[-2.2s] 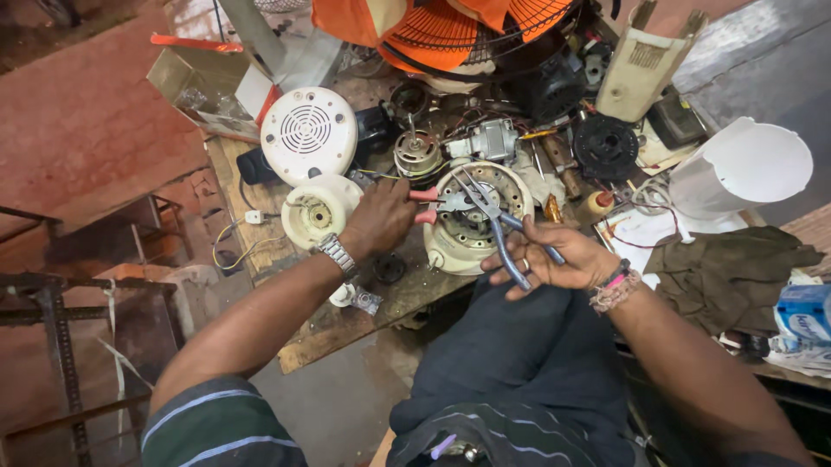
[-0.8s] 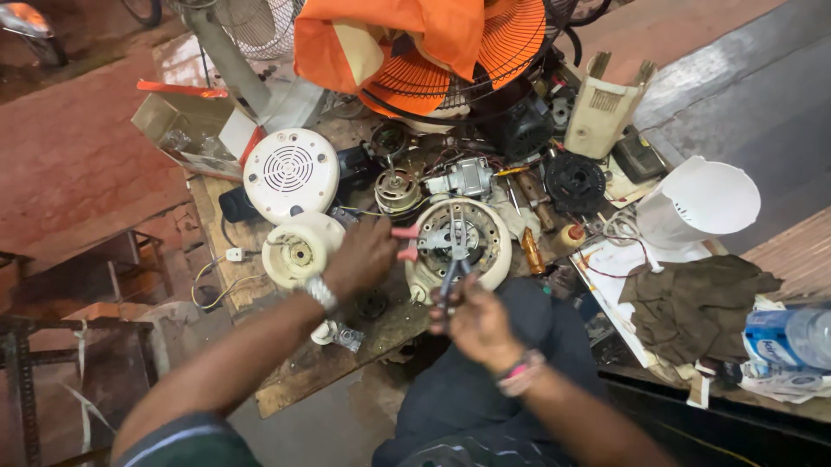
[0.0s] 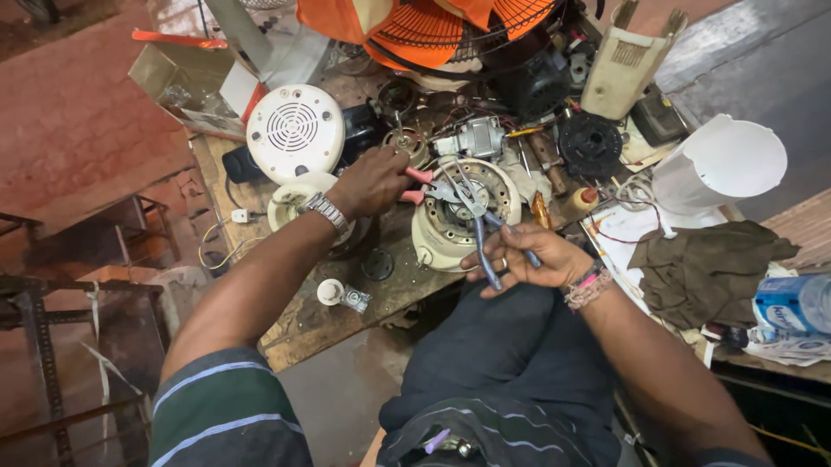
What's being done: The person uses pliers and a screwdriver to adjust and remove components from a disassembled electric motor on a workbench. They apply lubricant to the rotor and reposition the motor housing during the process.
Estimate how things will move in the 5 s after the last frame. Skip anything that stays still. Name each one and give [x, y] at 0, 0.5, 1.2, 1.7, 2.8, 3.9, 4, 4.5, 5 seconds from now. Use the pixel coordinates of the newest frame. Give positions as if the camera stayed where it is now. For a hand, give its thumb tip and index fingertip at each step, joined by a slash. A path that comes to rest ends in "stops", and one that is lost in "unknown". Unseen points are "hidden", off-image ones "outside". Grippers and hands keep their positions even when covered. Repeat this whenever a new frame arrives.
red-handled combination pliers: [428, 187] [429, 187] [431, 213] [431, 188] [434, 200] [432, 167] [430, 178] [429, 185] [429, 185]
blue-handled long-nose pliers: [479, 213] [480, 212] [460, 214] [487, 212] [529, 206] [524, 237] [522, 235] [485, 219] [485, 213]
left hand: [415, 197]/[406, 181] [415, 197]/[404, 177] [408, 236]/[399, 230] [421, 195]/[409, 176] [416, 213]/[401, 204] [385, 189]/[391, 180] [390, 193]/[395, 181] [415, 195]/[404, 170] [409, 191]/[406, 168]
right hand: [505, 226]/[484, 250] [509, 224]/[493, 248] [447, 237]/[433, 239] [519, 220]/[514, 246] [528, 239]/[521, 237] [510, 262]/[499, 265] [515, 266]/[500, 267] [513, 244]/[490, 259] [515, 228]/[505, 250]

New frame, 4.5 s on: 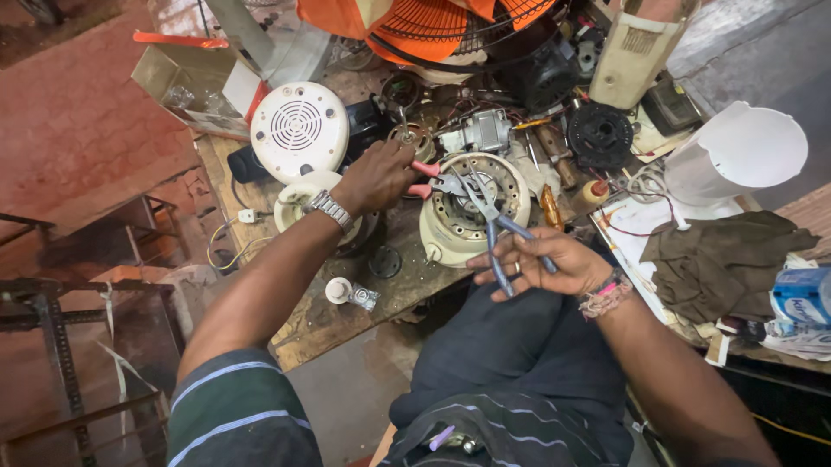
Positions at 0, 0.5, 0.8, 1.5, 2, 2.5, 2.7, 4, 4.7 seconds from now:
red-handled combination pliers: [435, 180] [435, 180] [438, 204] [433, 189] stops
blue-handled long-nose pliers: [492, 214] [492, 208] [476, 211] [481, 213] [497, 209] [472, 209] [492, 212] [471, 214] [492, 208]
left hand: [421, 191]/[410, 165] [415, 187]/[412, 163] [426, 221]/[404, 220] [426, 202]/[409, 183] [428, 205]/[413, 187] [425, 207]/[410, 196] [424, 202]/[416, 189] [421, 210]/[408, 200] [429, 206]/[407, 187]
right hand: [522, 239]/[498, 254] [523, 223]/[514, 245] [487, 237]/[471, 250] [500, 238]/[492, 251] [527, 220]/[521, 243] [464, 233]/[446, 234] [514, 231]/[496, 247] [465, 238]/[450, 243] [521, 225]/[503, 248]

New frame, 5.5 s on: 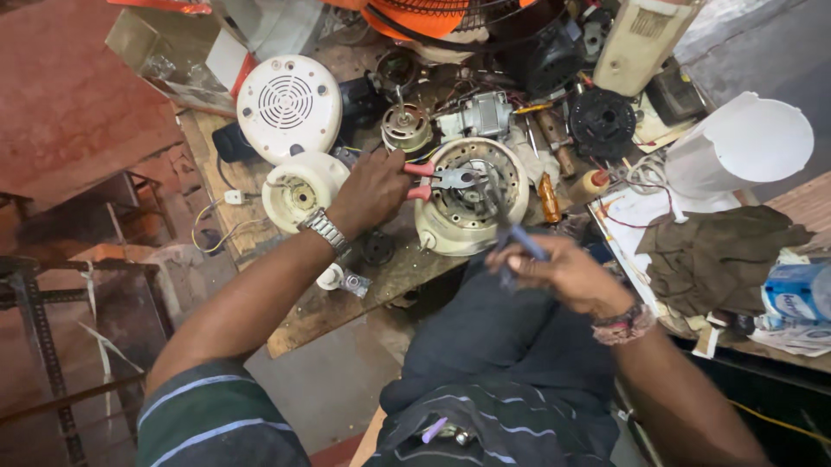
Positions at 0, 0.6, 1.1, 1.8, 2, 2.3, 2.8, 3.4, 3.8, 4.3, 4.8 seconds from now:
red-handled combination pliers: [432, 180] [434, 189] [434, 181] [434, 178] [432, 179] [433, 180] [434, 182] [435, 191] [431, 195] [432, 154] [432, 141]
blue-handled long-nose pliers: [504, 223] [470, 146] [457, 142] [533, 186] [530, 186] [530, 188] [494, 229] [558, 138] [534, 176] [534, 234] [534, 224]
left hand: [421, 198]/[399, 193] [410, 205]/[399, 207] [419, 196]/[401, 192] [419, 196]/[397, 189] [421, 195]/[401, 182] [420, 195]/[400, 187] [412, 196]/[400, 194] [417, 209]/[402, 209] [423, 213]/[401, 215] [390, 177]/[388, 170] [401, 161]/[391, 158]
right hand: [510, 261]/[495, 254] [481, 178]/[483, 161] [477, 170]/[476, 153] [550, 221]/[553, 197] [549, 218]/[550, 195] [549, 220]/[553, 197] [484, 264]/[496, 268] [561, 171]/[537, 176] [548, 185]/[524, 195] [508, 255]/[501, 250] [511, 247]/[502, 241]

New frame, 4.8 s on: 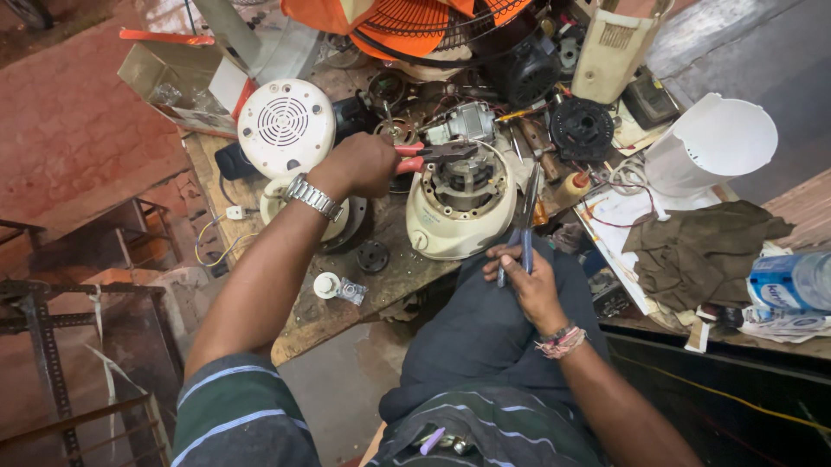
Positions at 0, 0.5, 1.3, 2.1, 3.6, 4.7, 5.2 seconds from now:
red-handled combination pliers: [423, 154] [426, 142] [411, 178] [420, 195] [413, 195] [408, 199] [419, 192]
blue-handled long-nose pliers: [525, 230] [523, 227] [565, 238] [647, 197] hidden [643, 203] [659, 203]
left hand: [395, 174]/[385, 172] [383, 163]/[381, 158] [394, 191]/[387, 182] [400, 208]/[384, 207] [400, 207]/[382, 202] [388, 213]/[380, 210] [400, 207]/[389, 202]
right hand: [504, 254]/[496, 249] [503, 254]/[494, 250] [543, 264]/[537, 265] [528, 200]/[530, 182] [435, 181]/[453, 179] [637, 249]/[663, 229] [643, 226]/[677, 216]

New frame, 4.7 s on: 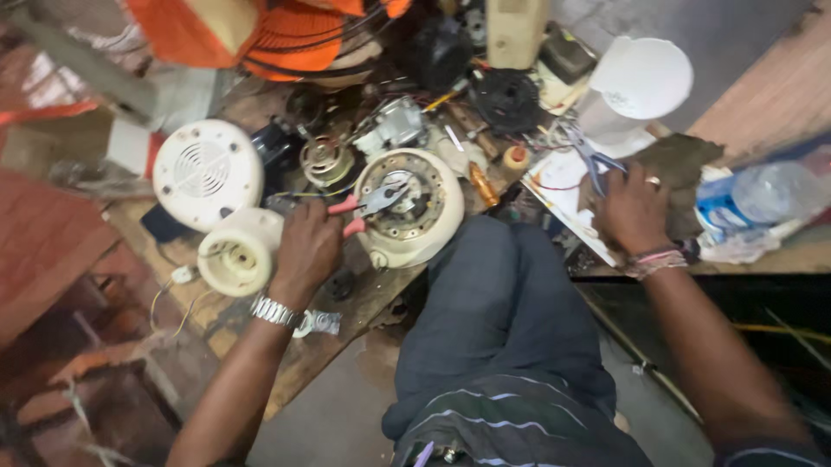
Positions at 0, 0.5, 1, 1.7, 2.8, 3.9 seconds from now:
red-handled combination pliers: [360, 210] [369, 201] [370, 198] [366, 176] [386, 223] [364, 193]
blue-handled long-nose pliers: [587, 154] [602, 150] [630, 143] [437, 163] [432, 193] [428, 174]
left hand: [343, 230]/[335, 229] [353, 221]/[341, 218] [359, 216]/[338, 221] [348, 185]/[345, 177] [394, 244]/[369, 262] [361, 208]/[340, 201]
right hand: [593, 199]/[612, 173] [593, 175]/[622, 157] [630, 174]/[659, 155] [492, 149]/[461, 150] [483, 204]/[476, 196] [475, 165]/[464, 161]

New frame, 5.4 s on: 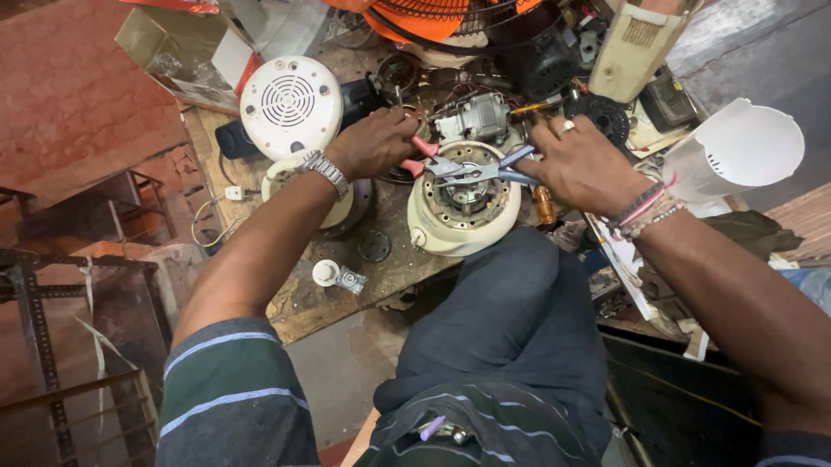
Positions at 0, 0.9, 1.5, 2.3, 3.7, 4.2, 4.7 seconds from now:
red-handled combination pliers: [427, 160] [422, 172] [431, 158] [440, 223] [420, 191] stops
blue-handled long-nose pliers: [495, 170] [499, 176] [490, 177] [484, 189] [657, 230] stops
left hand: [408, 155]/[406, 145] [409, 181]/[401, 168] [413, 148]/[410, 140] [440, 260]/[433, 241] [403, 209]/[386, 208] stops
right hand: [535, 172]/[525, 166] [547, 185]/[527, 172] [538, 183]/[515, 171] [516, 220]/[499, 196] [461, 189]/[458, 169] [463, 188]/[460, 175] [465, 187]/[465, 175]

